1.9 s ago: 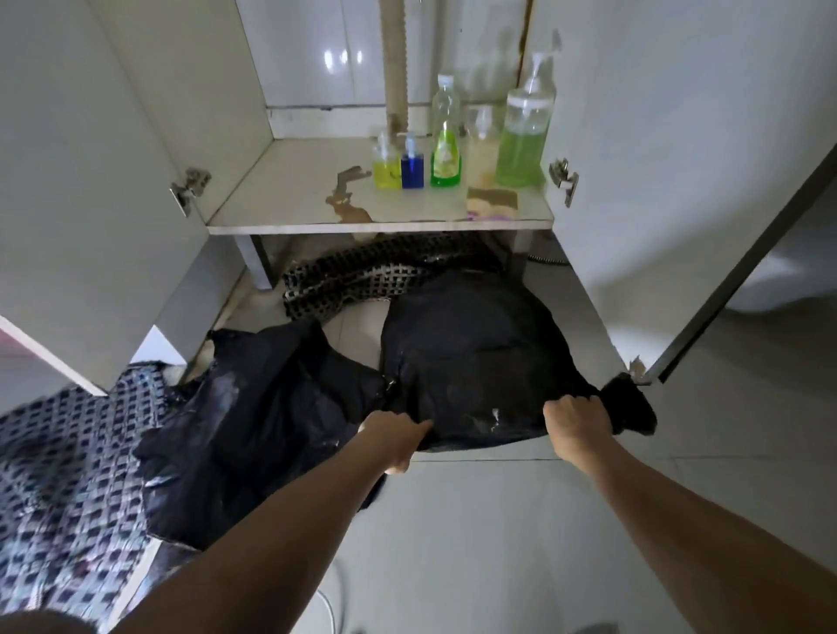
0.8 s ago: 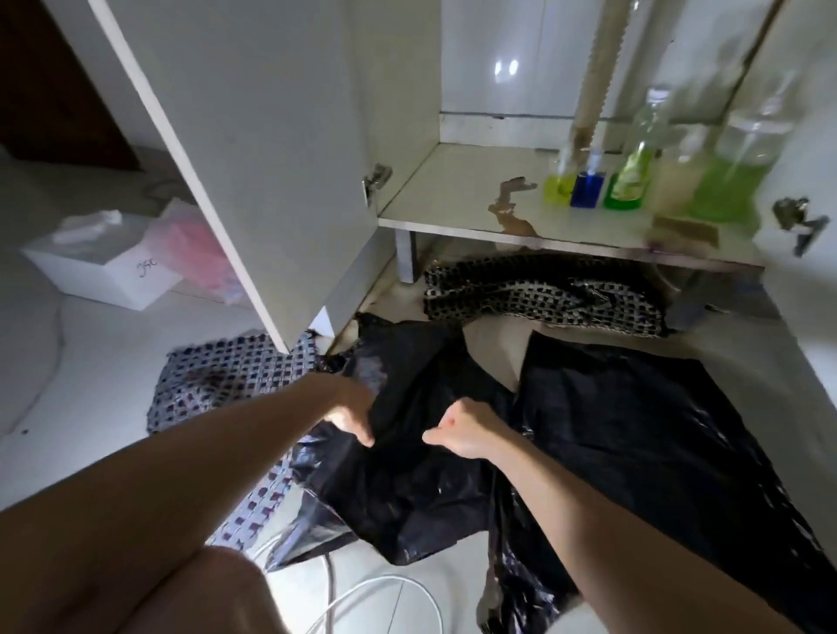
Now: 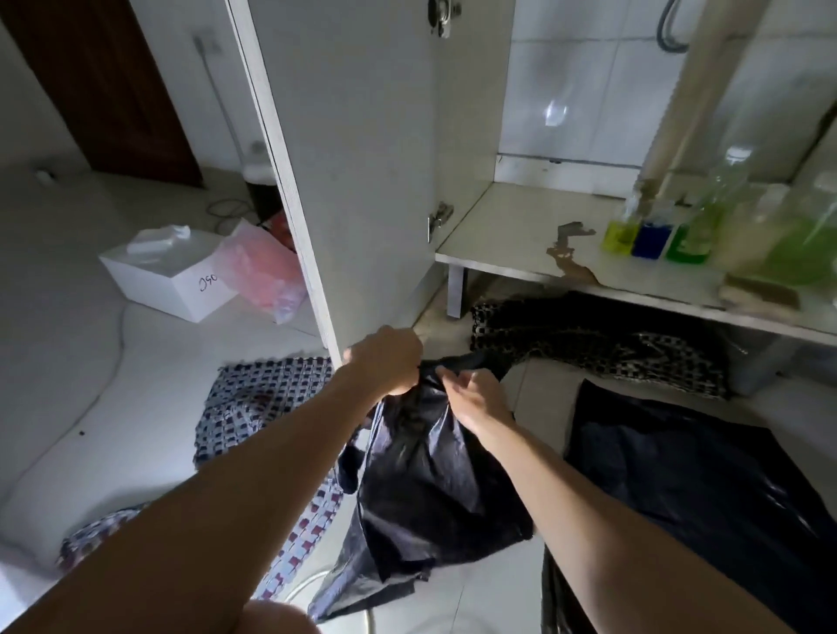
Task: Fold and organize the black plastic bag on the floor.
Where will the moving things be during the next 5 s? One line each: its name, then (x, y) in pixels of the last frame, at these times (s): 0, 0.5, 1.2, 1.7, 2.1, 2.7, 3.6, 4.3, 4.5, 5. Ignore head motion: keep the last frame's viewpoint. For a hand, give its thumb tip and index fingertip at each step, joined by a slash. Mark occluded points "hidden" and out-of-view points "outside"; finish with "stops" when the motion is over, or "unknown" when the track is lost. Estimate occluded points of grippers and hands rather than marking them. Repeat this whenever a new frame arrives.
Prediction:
black plastic bag: (432, 464) (559, 295) (800, 346) (748, 410) (777, 449) (801, 476) (790, 478) (734, 561) (718, 524) (718, 524)
left hand: (406, 373)/(412, 364) (475, 282)/(490, 336) (820, 250)/(826, 259) (669, 257)/(672, 191) outside (623, 343)/(627, 319) (644, 476)/(646, 472) outside/(648, 624) (662, 632)/(639, 578) (455, 483)/(430, 454)
right hand: (441, 365)/(452, 402) (591, 222)/(600, 267) outside outside outside outside outside outside outside (502, 467)/(519, 482)

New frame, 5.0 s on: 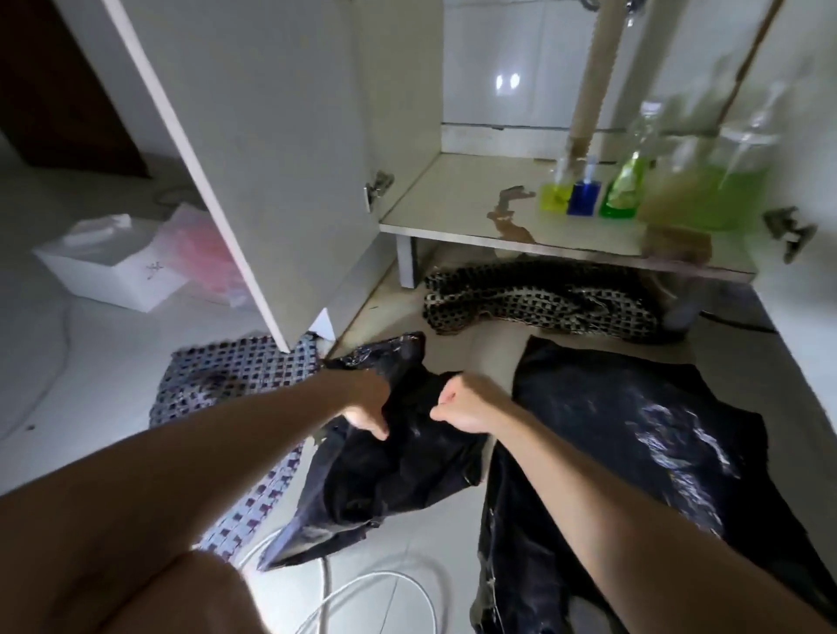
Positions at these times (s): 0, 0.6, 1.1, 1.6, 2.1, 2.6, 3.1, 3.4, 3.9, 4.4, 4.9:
black plastic bag: (392, 444) (358, 439) (330, 408) (426, 237) (647, 255) (608, 348) (539, 376) (556, 362) (633, 301) (699, 325) (652, 453)
left hand: (391, 432)/(371, 409) (354, 453)/(330, 440) (344, 310)/(330, 300) (395, 273)/(390, 338) (559, 211)/(557, 198) (606, 195)/(650, 166) (622, 240)/(652, 232) (560, 304)/(567, 248) (578, 190)/(589, 186) (573, 319)/(589, 312) (537, 510)/(563, 478)
right hand: (434, 413)/(451, 425) (372, 407)/(388, 415) (359, 315)/(382, 335) (495, 163)/(488, 171) (796, 202)/(763, 219) (722, 264)/(734, 200) (645, 287)/(619, 253) (705, 246)/(714, 249) (799, 251)/(805, 252) outside (790, 580)/(785, 593)

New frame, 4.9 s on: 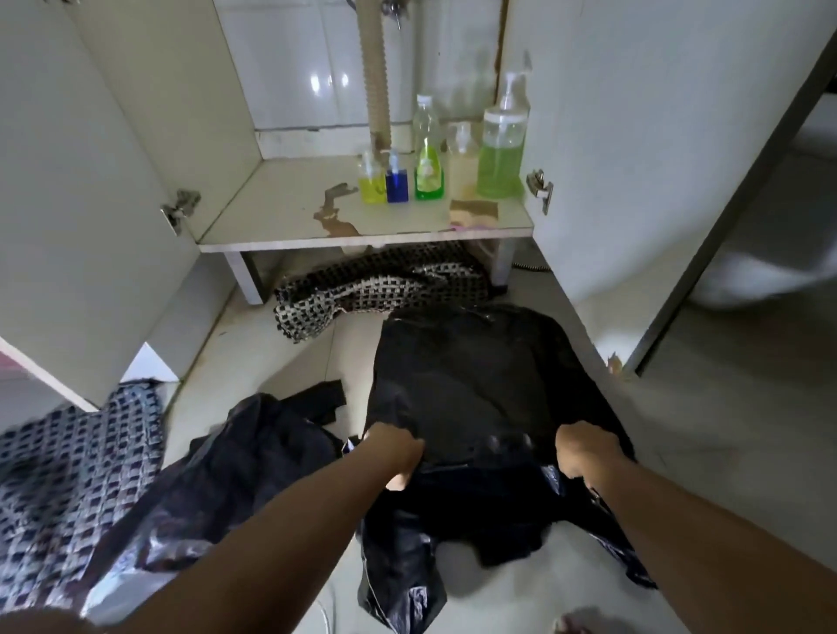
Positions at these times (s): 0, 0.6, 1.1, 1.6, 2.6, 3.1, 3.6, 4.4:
black plastic bag: (471, 392) (447, 401) stops
black plastic bag: (229, 477) (229, 477) (229, 477) (191, 476) (173, 438) (300, 265) (319, 288) (338, 300)
left hand: (392, 476)/(415, 439) (409, 458)/(389, 434) (195, 489)/(175, 476) (161, 492)/(150, 476) (206, 298)/(234, 284) (274, 240)/(298, 290) (343, 140)/(346, 111) (374, 188)/(426, 164)
right hand: (579, 454)/(576, 465) (499, 426)/(499, 440) (289, 437)/(304, 438) (217, 446)/(263, 435) (254, 330)/(246, 316) (371, 185)/(368, 178) (410, 280)/(398, 280) (418, 231)/(394, 201)

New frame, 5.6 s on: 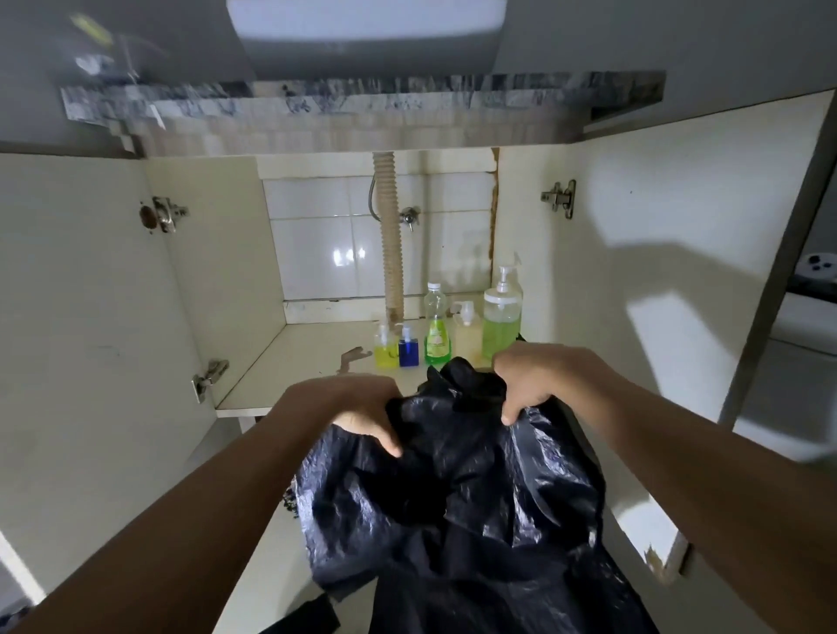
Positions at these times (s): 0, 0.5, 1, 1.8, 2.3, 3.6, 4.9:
black plastic bag: (451, 471) (454, 423) (499, 552) (493, 630) stops
black plastic bag: (303, 617) (303, 617) (303, 617) (303, 617) outside (365, 501) (461, 434)
left hand: (404, 454)/(397, 439) (412, 396)/(418, 383) (417, 629)/(426, 614) outside outside (344, 417)/(345, 411) (428, 483)/(434, 391)
right hand: (505, 421)/(520, 389) (531, 368)/(541, 366) (598, 622)/(586, 607) outside outside (475, 477)/(468, 448) (481, 396)/(456, 375)

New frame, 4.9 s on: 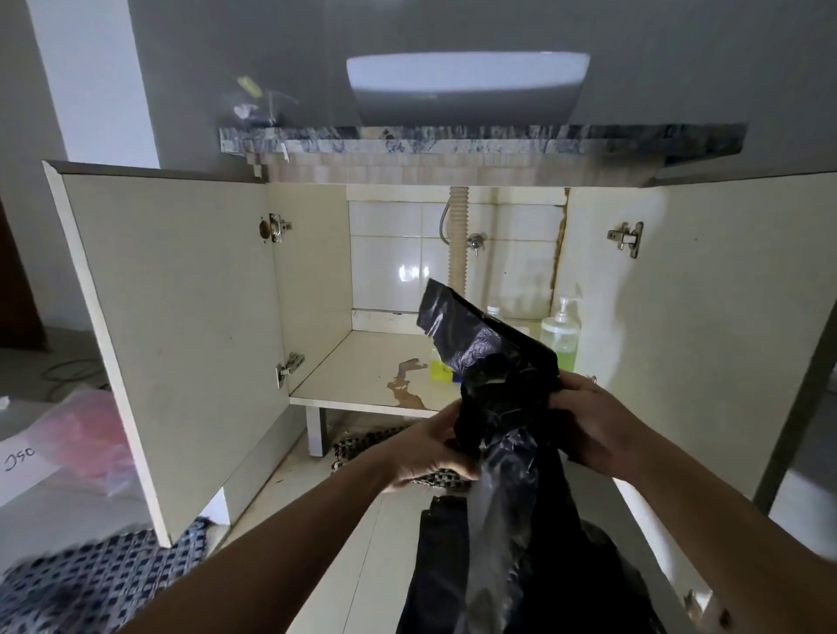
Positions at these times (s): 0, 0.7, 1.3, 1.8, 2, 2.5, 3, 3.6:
black plastic bag: (510, 431) (494, 481) (475, 518) (534, 489) (544, 477) (520, 469) (517, 589) outside
left hand: (474, 478)/(488, 400) (435, 402)/(434, 399) (464, 450)/(467, 420) (445, 449)/(443, 441) (458, 390)/(456, 387) (440, 452)/(457, 451) outside outside
right hand: (530, 408)/(509, 386) (589, 411)/(592, 389) (523, 440)/(549, 445) (582, 418)/(591, 424) (604, 364)/(601, 361) (600, 460)/(617, 460) outside outside

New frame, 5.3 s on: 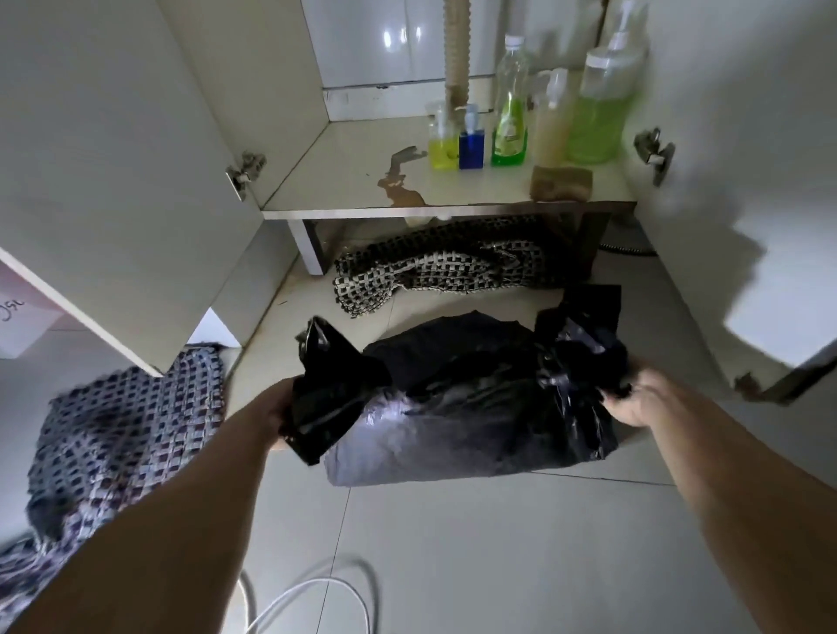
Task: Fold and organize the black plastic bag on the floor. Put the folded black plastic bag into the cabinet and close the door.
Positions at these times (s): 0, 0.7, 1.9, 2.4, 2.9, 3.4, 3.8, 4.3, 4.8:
stack of black plastic bags: (464, 399) (459, 399) (429, 443) (392, 455) (401, 457) (414, 463) (411, 347) (341, 174) (334, 115)
left hand: (321, 382)/(337, 385) (382, 413)/(342, 421) (497, 492)/(494, 477) (350, 446)/(348, 476) (403, 489)/(367, 466) (410, 495)/(389, 496) (396, 364)/(395, 361) (316, 206)/(322, 205) (310, 134)/(309, 130)
right hand: (607, 355)/(590, 353) (549, 389)/(564, 398) (497, 448)/(512, 434) (393, 560)/(388, 526) (444, 532)/(401, 498) (466, 500)/(470, 502) (457, 357)/(454, 352) (381, 197)/(379, 193) (378, 150)/(379, 149)

